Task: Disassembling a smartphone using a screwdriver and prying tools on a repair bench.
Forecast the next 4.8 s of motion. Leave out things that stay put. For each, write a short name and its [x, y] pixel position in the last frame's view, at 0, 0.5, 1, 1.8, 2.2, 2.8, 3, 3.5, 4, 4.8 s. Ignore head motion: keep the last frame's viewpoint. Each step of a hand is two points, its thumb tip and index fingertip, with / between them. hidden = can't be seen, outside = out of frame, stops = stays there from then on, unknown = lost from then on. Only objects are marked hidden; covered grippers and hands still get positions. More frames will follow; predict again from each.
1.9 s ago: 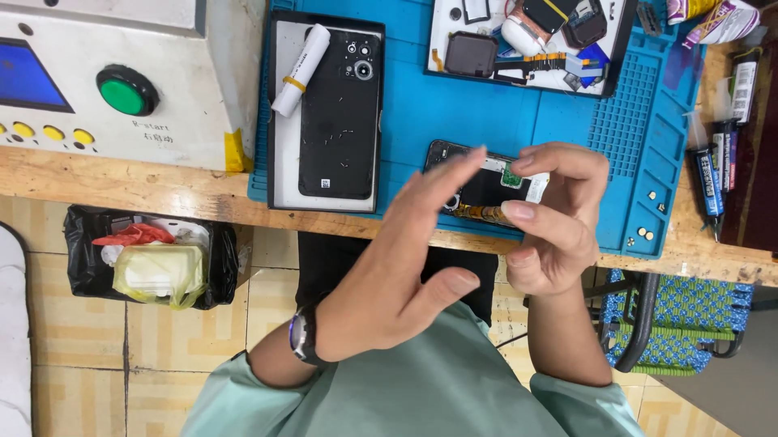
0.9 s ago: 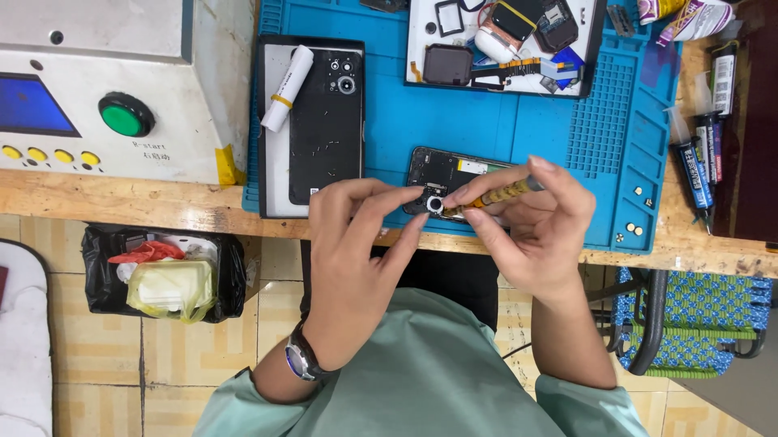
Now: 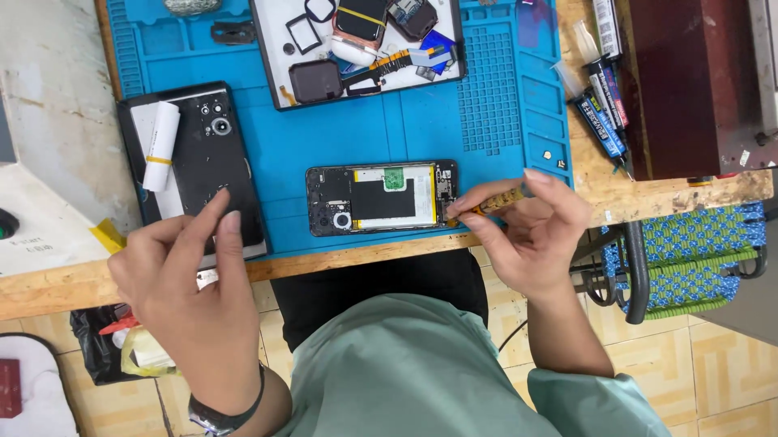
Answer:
yellow patterned precision screwdriver: [496, 202] [480, 221] [490, 228] [487, 215] [503, 203] [500, 204] [501, 205] [495, 213] [494, 216] [520, 198]
left hand: [226, 213]/[222, 192] [408, 236]/[414, 161] [448, 318]/[431, 187] [420, 279]/[407, 245] [445, 235]/[443, 212] [442, 234]/[441, 213] [441, 235]/[440, 213] [442, 233]/[438, 215] [439, 231]/[431, 208] [440, 207]/[440, 213]
right hand: [469, 217]/[529, 183] [472, 236]/[481, 216] [494, 271]/[478, 225] [457, 221]/[498, 209] [480, 220]/[538, 177] [480, 218]/[532, 181] [480, 221]/[535, 184] [478, 227]/[517, 204] [472, 230]/[507, 211] [500, 215]/[560, 171]

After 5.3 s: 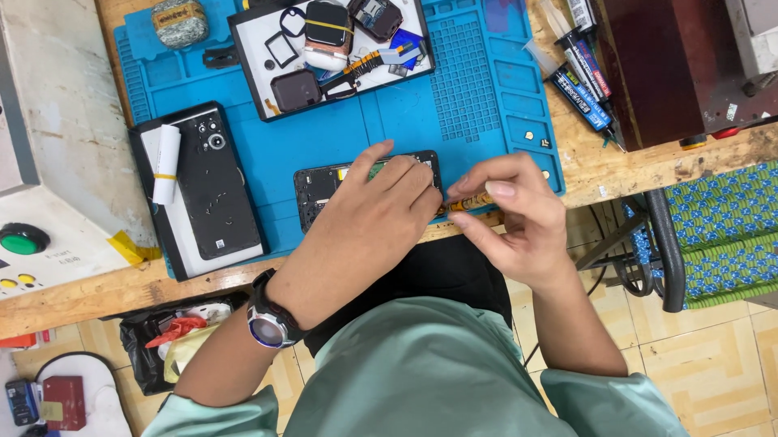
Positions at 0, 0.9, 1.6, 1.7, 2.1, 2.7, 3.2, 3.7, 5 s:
yellow patterned precision screwdriver: [479, 199] [471, 192] [468, 196] [466, 197] [462, 212] [461, 211] [470, 206] [470, 214] [489, 183]
left hand: [411, 200]/[422, 205] [364, 196]/[368, 214] [415, 191]/[416, 204] [415, 192]/[415, 203] [223, 205]/[222, 211] [189, 207]/[190, 208] [112, 323]/[116, 313] [200, 359]/[216, 358] [430, 217]/[424, 210]
right hand: [455, 215]/[494, 185] [455, 205]/[484, 175] [445, 208]/[473, 186] [451, 207]/[471, 183] [462, 232]/[471, 207] [456, 230]/[468, 205] [474, 209]/[492, 184] [471, 227]/[485, 201] [470, 192]/[532, 156]

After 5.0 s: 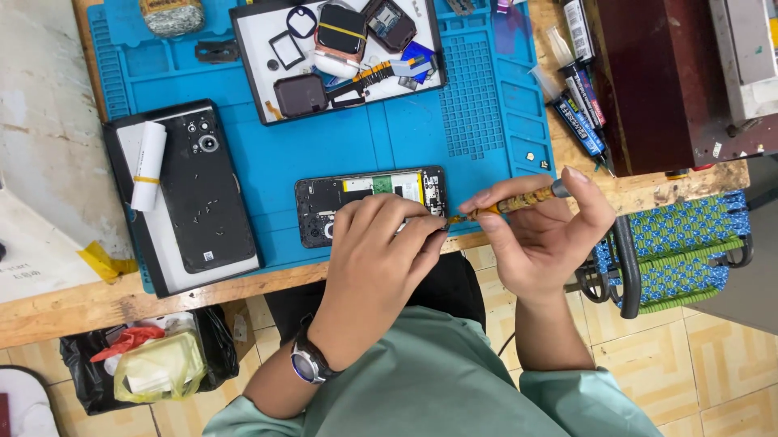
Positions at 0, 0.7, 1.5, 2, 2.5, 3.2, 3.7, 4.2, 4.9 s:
yellow patterned precision screwdriver: [511, 203] [495, 196] [477, 202] [478, 210] [481, 199] [534, 176] [537, 168] [496, 161] [465, 163]
left hand: [441, 231]/[436, 224] [430, 214]/[432, 219] [190, 215]/[190, 213] [456, 252]/[462, 160] [400, 252]/[409, 218] [434, 195]/[435, 209] [437, 188]/[437, 204] [279, 213]/[273, 207] [186, 235]/[185, 212]
right hand: [486, 209]/[561, 180] [461, 208]/[518, 181] [477, 224]/[503, 190] [488, 233]/[480, 205] [460, 210]/[501, 182] [502, 182]/[593, 142] [507, 175]/[596, 131] [471, 177]/[539, 124] [453, 182]/[473, 143]

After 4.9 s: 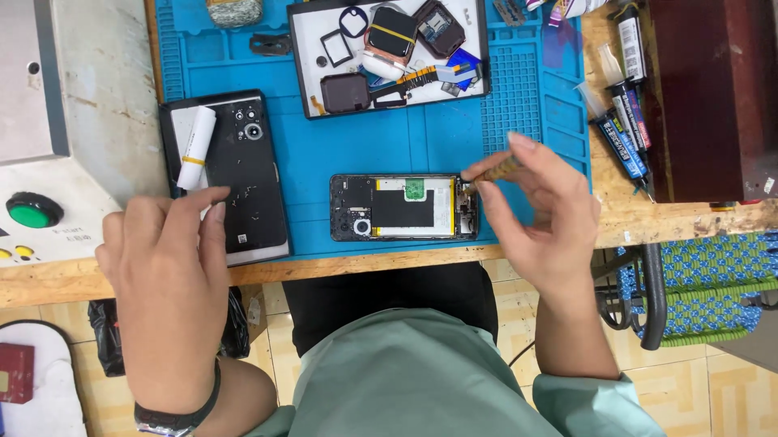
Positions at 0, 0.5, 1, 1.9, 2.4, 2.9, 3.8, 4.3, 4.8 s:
yellow patterned precision screwdriver: [498, 170] [501, 184] [500, 183] [544, 162] [524, 165] [502, 178] [511, 179] [513, 169] [562, 158]
left hand: [220, 213]/[221, 191] [234, 217]/[226, 214] [403, 225]/[439, 162] [461, 210]/[460, 189] [317, 201]/[319, 187] [252, 186]/[243, 149] [474, 247]/[467, 136] [437, 218]/[433, 174] [456, 210]/[449, 204]
right hand: [483, 188]/[509, 150] [499, 198]/[519, 169] [512, 202]/[510, 159] [506, 176]/[592, 129] [498, 181]/[563, 131] [490, 196]/[510, 156] [530, 207]/[524, 157] [484, 182]/[532, 136] [538, 162]/[617, 124]

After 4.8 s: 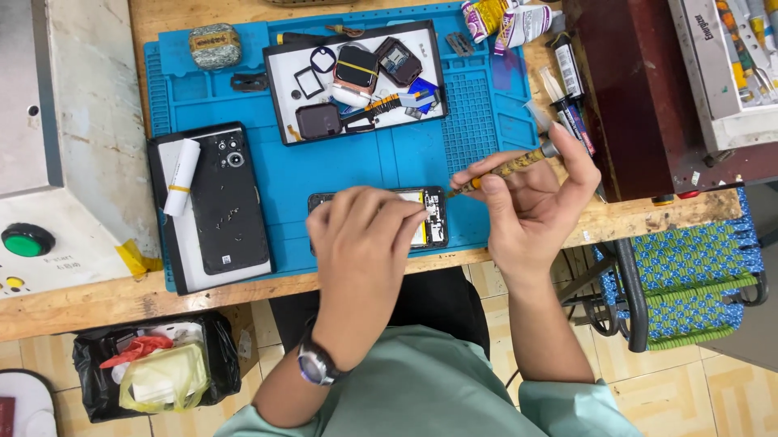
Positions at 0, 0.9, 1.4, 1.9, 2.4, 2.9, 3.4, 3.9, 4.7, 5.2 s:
yellow patterned precision screwdriver: [506, 168] [460, 173] [464, 171] [463, 180] [480, 164] [484, 158] [441, 184] [454, 164] [446, 181] [478, 157]
left hand: [422, 220]/[416, 216] [280, 201]/[279, 165] [422, 237]/[413, 150] [433, 242]/[412, 143] [414, 209]/[410, 194] [350, 219]/[346, 211] [217, 231]/[213, 208] [419, 237]/[433, 139] [409, 246]/[393, 152] [394, 215]/[380, 199]
right hand: [488, 173]/[544, 136] [457, 190]/[466, 153] [483, 196]/[468, 147] [487, 199]/[471, 157] [458, 173]/[507, 130] [460, 171]/[513, 126] [420, 193]/[435, 167] [475, 195]/[459, 137] [473, 205]/[455, 153] [461, 165]/[510, 122]

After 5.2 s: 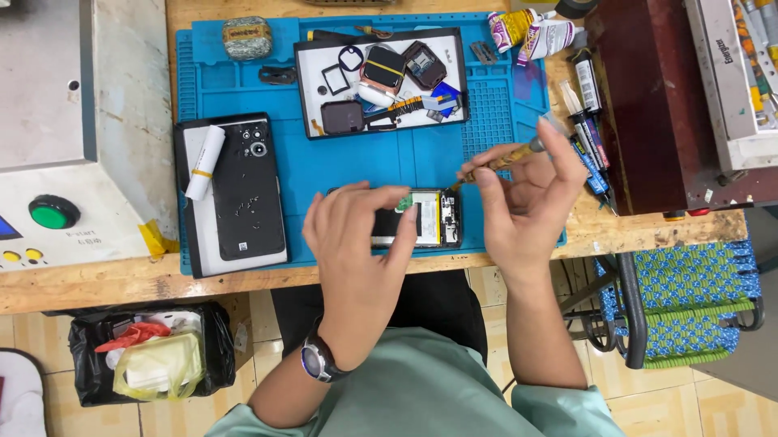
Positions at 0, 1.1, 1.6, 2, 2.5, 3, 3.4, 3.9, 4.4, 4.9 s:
black smartphone with back cover removed: [395, 218] [395, 218] [387, 226] [379, 235] [399, 232] [401, 232] [398, 221] [402, 209] [401, 209] [394, 216]
left hand: [414, 212]/[401, 195] [250, 234]/[245, 202] [303, 254]/[263, 217] [368, 274]/[355, 167] [389, 253]/[391, 200] [393, 252]/[372, 183] [397, 261]/[382, 184] [390, 245]/[368, 166] [382, 245]/[360, 168] [384, 250]/[347, 170]

